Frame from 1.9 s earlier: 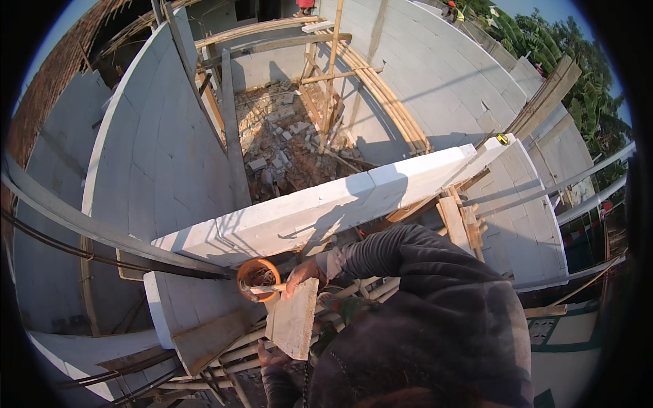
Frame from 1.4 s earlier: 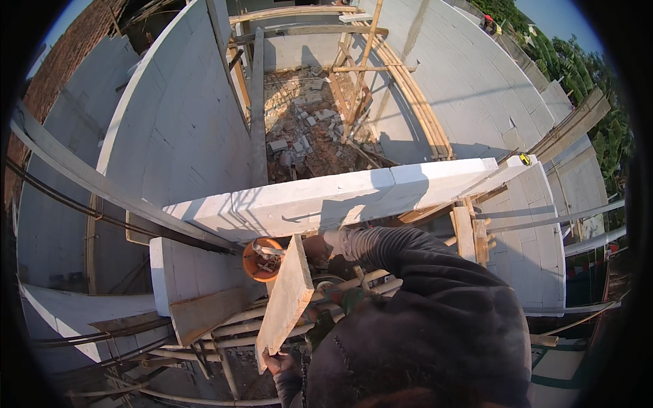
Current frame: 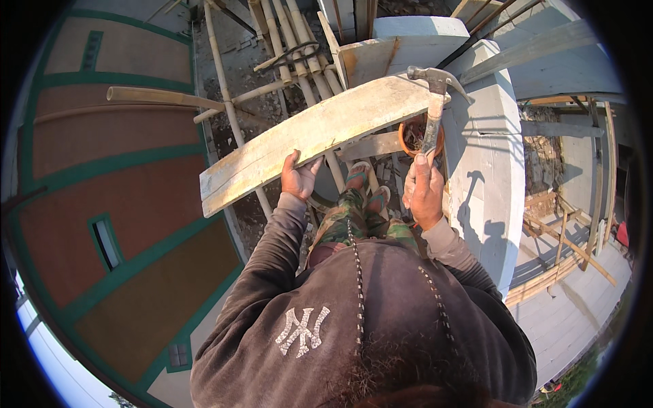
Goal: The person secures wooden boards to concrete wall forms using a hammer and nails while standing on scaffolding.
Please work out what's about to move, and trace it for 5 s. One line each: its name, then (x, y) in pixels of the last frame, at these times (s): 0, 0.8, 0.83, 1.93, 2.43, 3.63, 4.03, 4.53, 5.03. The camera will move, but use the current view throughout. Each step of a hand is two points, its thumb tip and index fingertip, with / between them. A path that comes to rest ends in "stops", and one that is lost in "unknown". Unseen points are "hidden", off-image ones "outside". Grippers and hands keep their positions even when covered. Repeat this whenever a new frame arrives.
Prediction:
weathered wooden board: (311, 133) (300, 145) (300, 148) (369, 132) (431, 96) (393, 133) (390, 131) (383, 129) (394, 129)
claw hammer: (434, 114) (366, 162) (369, 157) (504, 174) (470, 134) (408, 189) (376, 172) (369, 174) (366, 174)
left hand: (294, 150)/(302, 147) (297, 156)/(303, 152) (297, 155)/(303, 152) (314, 159)/(325, 156) (350, 147)/(356, 154) (370, 132)/(364, 123) (361, 136)/(353, 130) (348, 137)/(339, 128) (368, 132)/(353, 123)
right hand: (410, 163)/(405, 181) (378, 187)/(385, 198) (380, 186)/(386, 198) (478, 163)/(478, 156) (472, 118)/(459, 118) (407, 204)/(410, 202) (381, 190)/(387, 190) (377, 192)/(383, 193) (374, 192)/(381, 192)

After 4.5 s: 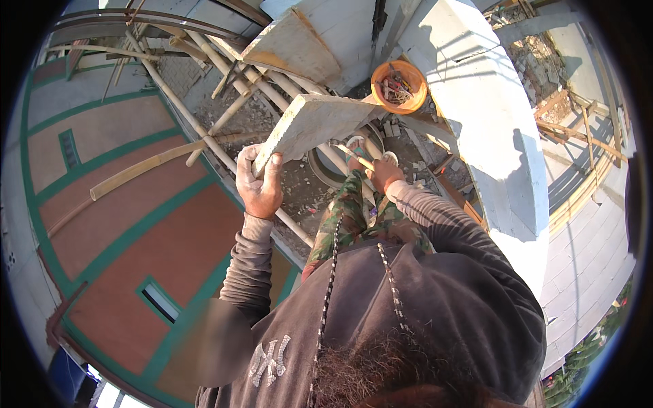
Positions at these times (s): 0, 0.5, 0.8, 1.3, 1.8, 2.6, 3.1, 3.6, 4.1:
weathered wooden board: (316, 122) (328, 116) (325, 115) (313, 105) (332, 104) (391, 113) (399, 122) (392, 130) (387, 128)
claw hammer: (354, 155) (352, 155) (350, 154) (353, 145) (387, 153) (399, 142) (408, 122) (429, 98) (451, 111)
left hand: (278, 154)/(267, 147) (298, 136)/(276, 137) (293, 133)/(271, 133) (265, 105)/(242, 114) (289, 119)/(297, 103) (374, 115)/(360, 112) (384, 144)/(372, 136) (383, 153)/(377, 143) (344, 145)/(345, 123)
right hand: (370, 171)/(377, 169) (368, 171)/(376, 167) (368, 171)/(375, 166) (374, 158)/(380, 152) (401, 178)/(409, 170) (416, 181)/(428, 173) (393, 168)/(400, 165) (411, 149)/(413, 144) (442, 140)/(449, 145)

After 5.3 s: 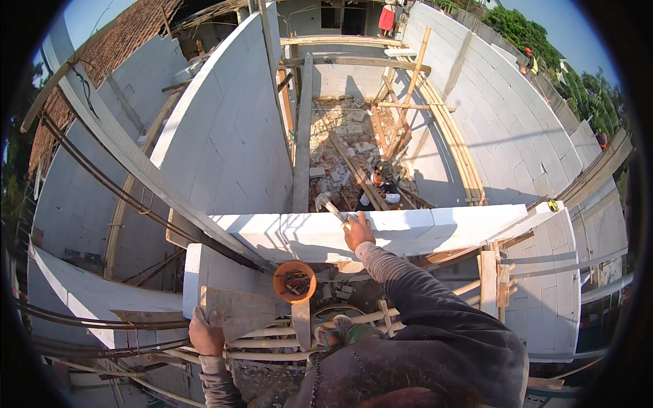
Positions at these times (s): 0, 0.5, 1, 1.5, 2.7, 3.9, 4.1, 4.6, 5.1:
weathered wooden board: (240, 312) (246, 303) (258, 306) (265, 317) (269, 334) (277, 333) stops
claw hammer: (335, 211) (333, 215) (333, 215) (333, 214) (379, 224) (393, 222) (393, 223) (394, 222) (388, 222)
left hand: (213, 313)/(201, 309) (220, 306)/(209, 305) (232, 312)/(219, 310) (242, 323)/(235, 325) (249, 343)/(241, 342) (256, 338)/(249, 338) (255, 336)/(247, 336) (256, 336)/(243, 332) (257, 334)/(243, 330)
right hand: (344, 227)/(349, 217) (343, 229)/(346, 218) (343, 229)/(345, 219) (343, 228)/(346, 217) (395, 239)/(396, 231) (407, 230)/(408, 226) (407, 233)/(407, 228) (411, 232)/(410, 229) (399, 221)/(403, 218)

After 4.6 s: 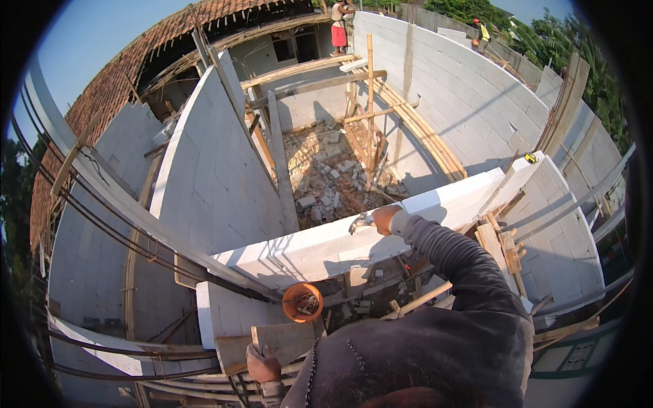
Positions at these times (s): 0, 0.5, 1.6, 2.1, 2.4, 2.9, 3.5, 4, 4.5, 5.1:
weathered wooden board: (284, 343) (283, 341) (282, 341) (255, 336) (242, 328) (237, 311) (235, 302) (235, 299) (234, 297) (230, 296)
claw hammer: (365, 221) (357, 222) (350, 226) (354, 223) (352, 223) (353, 224) (353, 222) (348, 226) (350, 227) (356, 229)
left hand: (267, 348)/(256, 347) (267, 347)/(254, 346) (266, 347)/(256, 348) (235, 337)/(225, 339) (221, 324)/(210, 323) (214, 300)/(204, 300) (216, 294)/(205, 290) (217, 291)/(204, 290) stops
right hand: (382, 226)/(382, 224) (366, 218)/(370, 215) (356, 219)/(359, 214) (358, 215)/(365, 203) (360, 216)/(366, 207) (362, 219)/(372, 214) (362, 217)/(371, 213) (359, 222)/(366, 218) (362, 226)/(366, 221) (369, 233)/(370, 228)

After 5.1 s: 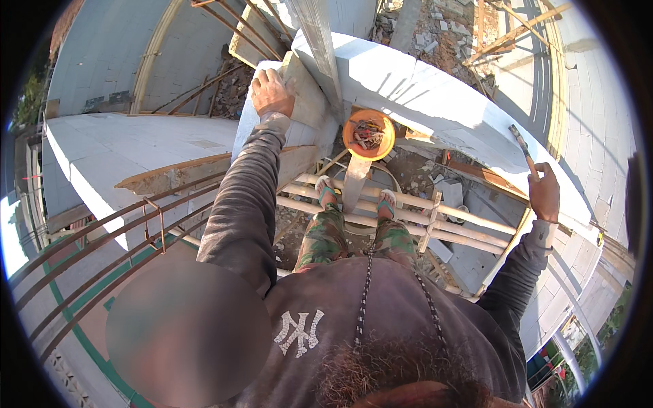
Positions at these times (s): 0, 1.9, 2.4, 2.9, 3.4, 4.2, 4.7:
claw hammer: (525, 152) (332, 137) (329, 132) (329, 137) (327, 140) (330, 129) (317, 124)
left hand: (293, 82)/(272, 75) (280, 67)/(255, 54) (283, 71)/(261, 56) stops
right hand: (536, 174)/(538, 168) (354, 140)/(350, 134) (352, 134)/(346, 128) (349, 138)/(345, 131) (349, 139)/(347, 133) (340, 150)/(336, 153) (331, 144)/(322, 150)

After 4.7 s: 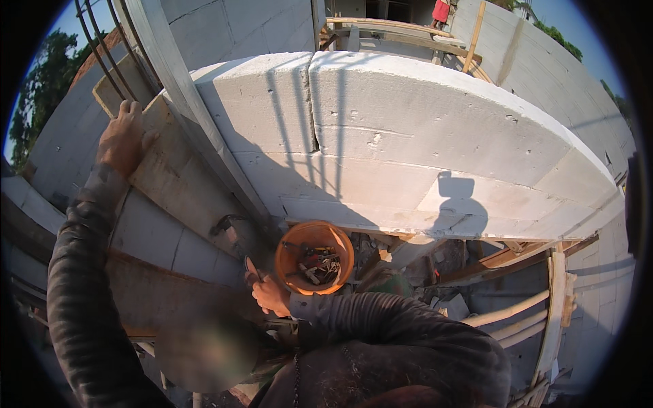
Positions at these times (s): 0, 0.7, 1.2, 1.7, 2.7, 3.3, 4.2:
weathered wooden board: (191, 182) (178, 181) (187, 170) (187, 173) (192, 190) (188, 194) (186, 193)
claw hammer: (239, 250) (243, 248) (245, 241) (215, 240) (244, 237) (250, 245) (264, 253)
left hand: (151, 133)/(135, 109) (204, 233)/(191, 235) (207, 226)/(213, 238) (203, 225)/(211, 238) (204, 225)/(212, 242) (207, 230)/(213, 241) (212, 233)/(217, 246)
right hand: (262, 278)/(252, 288) (252, 271)/(256, 279) (262, 264)/(264, 270) (253, 244)/(254, 232) (255, 268)/(256, 262) (248, 264)/(252, 280) (254, 261)/(256, 270)

